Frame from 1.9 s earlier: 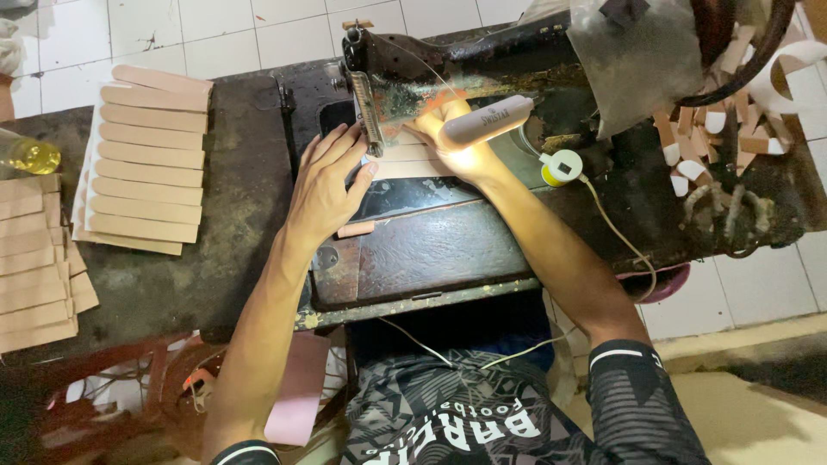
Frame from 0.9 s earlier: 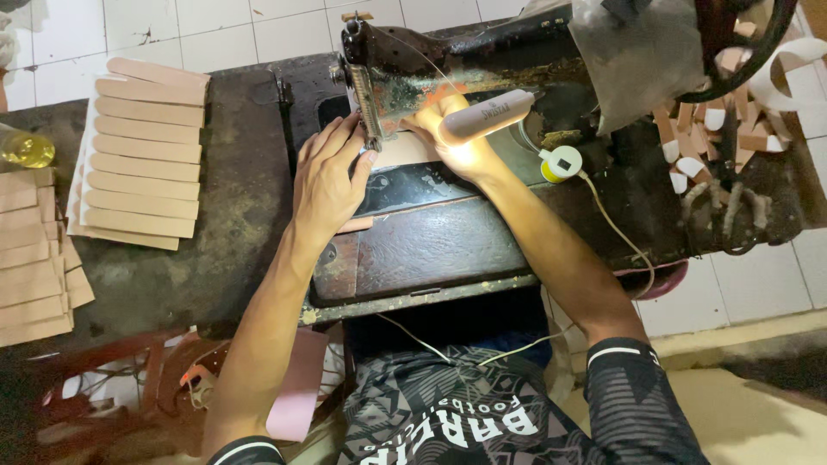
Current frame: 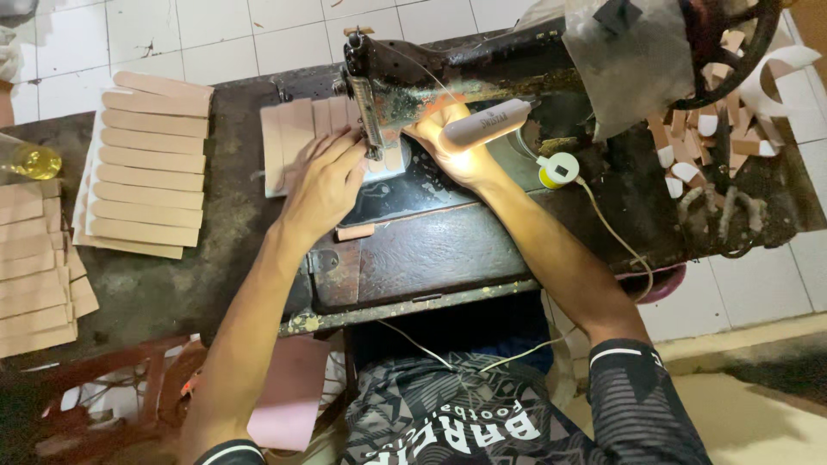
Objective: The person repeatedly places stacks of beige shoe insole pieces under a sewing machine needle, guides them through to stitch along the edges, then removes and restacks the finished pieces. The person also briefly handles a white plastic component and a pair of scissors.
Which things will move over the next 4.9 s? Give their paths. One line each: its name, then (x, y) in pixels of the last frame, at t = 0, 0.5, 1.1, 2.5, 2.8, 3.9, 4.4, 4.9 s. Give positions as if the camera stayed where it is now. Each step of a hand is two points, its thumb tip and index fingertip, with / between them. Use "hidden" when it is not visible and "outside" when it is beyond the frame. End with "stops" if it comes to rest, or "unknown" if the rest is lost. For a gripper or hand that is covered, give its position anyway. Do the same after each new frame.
beige strips joined on a white backing sheet: (323, 139) (315, 147) (321, 178) (412, 197) (415, 185) (417, 175) (399, 145) (399, 146)
left hand: (363, 161)/(364, 142) (361, 161)/(367, 140) (372, 179)/(358, 152) (370, 182)/(365, 144) (378, 187)/(364, 153) (382, 183)/(363, 147) (378, 180)/(363, 137) (373, 176)/(373, 142)
right hand: (412, 122)/(413, 131) (418, 126)/(402, 123) (412, 126)/(395, 109) (415, 128)/(406, 121) (412, 130)/(406, 118) (413, 129)/(428, 147) (416, 125)/(424, 143) (414, 128)/(427, 150)

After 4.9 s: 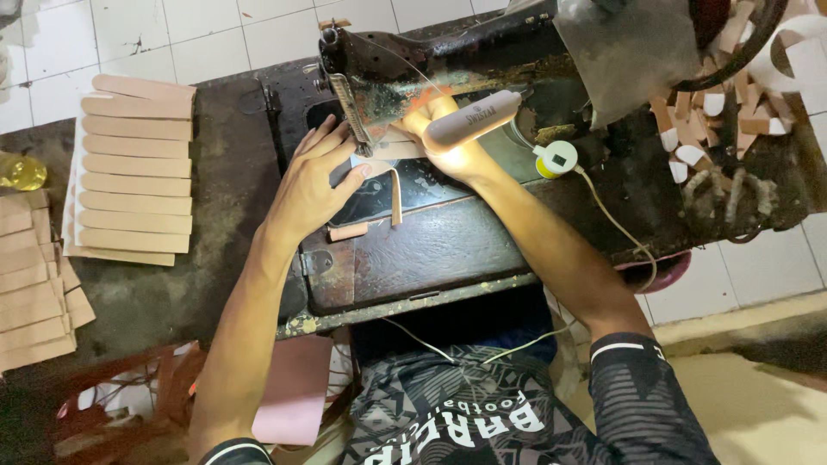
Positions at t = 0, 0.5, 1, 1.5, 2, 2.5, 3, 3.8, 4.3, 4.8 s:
beige strips joined on a white backing sheet: (390, 139) (388, 136) (390, 132) (388, 128) (389, 123) (400, 120) (385, 110) (382, 105) (296, 148) (293, 153)
left hand: (364, 172)/(363, 136) (362, 169)/(361, 133) (362, 169)/(361, 134) (360, 164)/(359, 129) (362, 164)/(361, 132) (360, 163)/(361, 131) (355, 161)/(356, 133) (355, 160)/(358, 133) (347, 161)/(357, 137) (345, 159)/(354, 134)
right hand: (404, 119)/(419, 141) (408, 118)/(420, 141) (401, 115)/(414, 135) (402, 123)/(420, 130) (411, 137)/(404, 120) (424, 99)/(428, 103) (406, 117)/(423, 139) (406, 116)/(423, 136) (403, 109)/(400, 121) (408, 113)/(405, 124)

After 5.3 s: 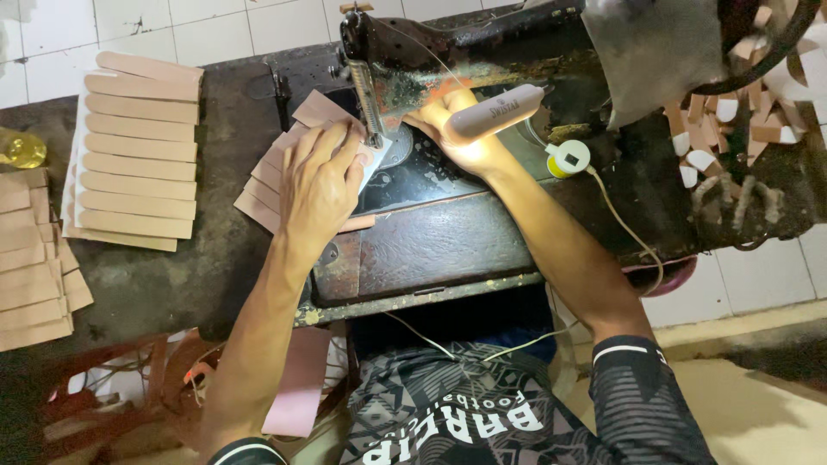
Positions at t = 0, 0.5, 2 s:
beige strips joined on a white backing sheet: (308, 173) (345, 207) (432, 187)
left hand: (360, 160)/(359, 130) (376, 177)/(357, 145) (374, 182)/(370, 161)

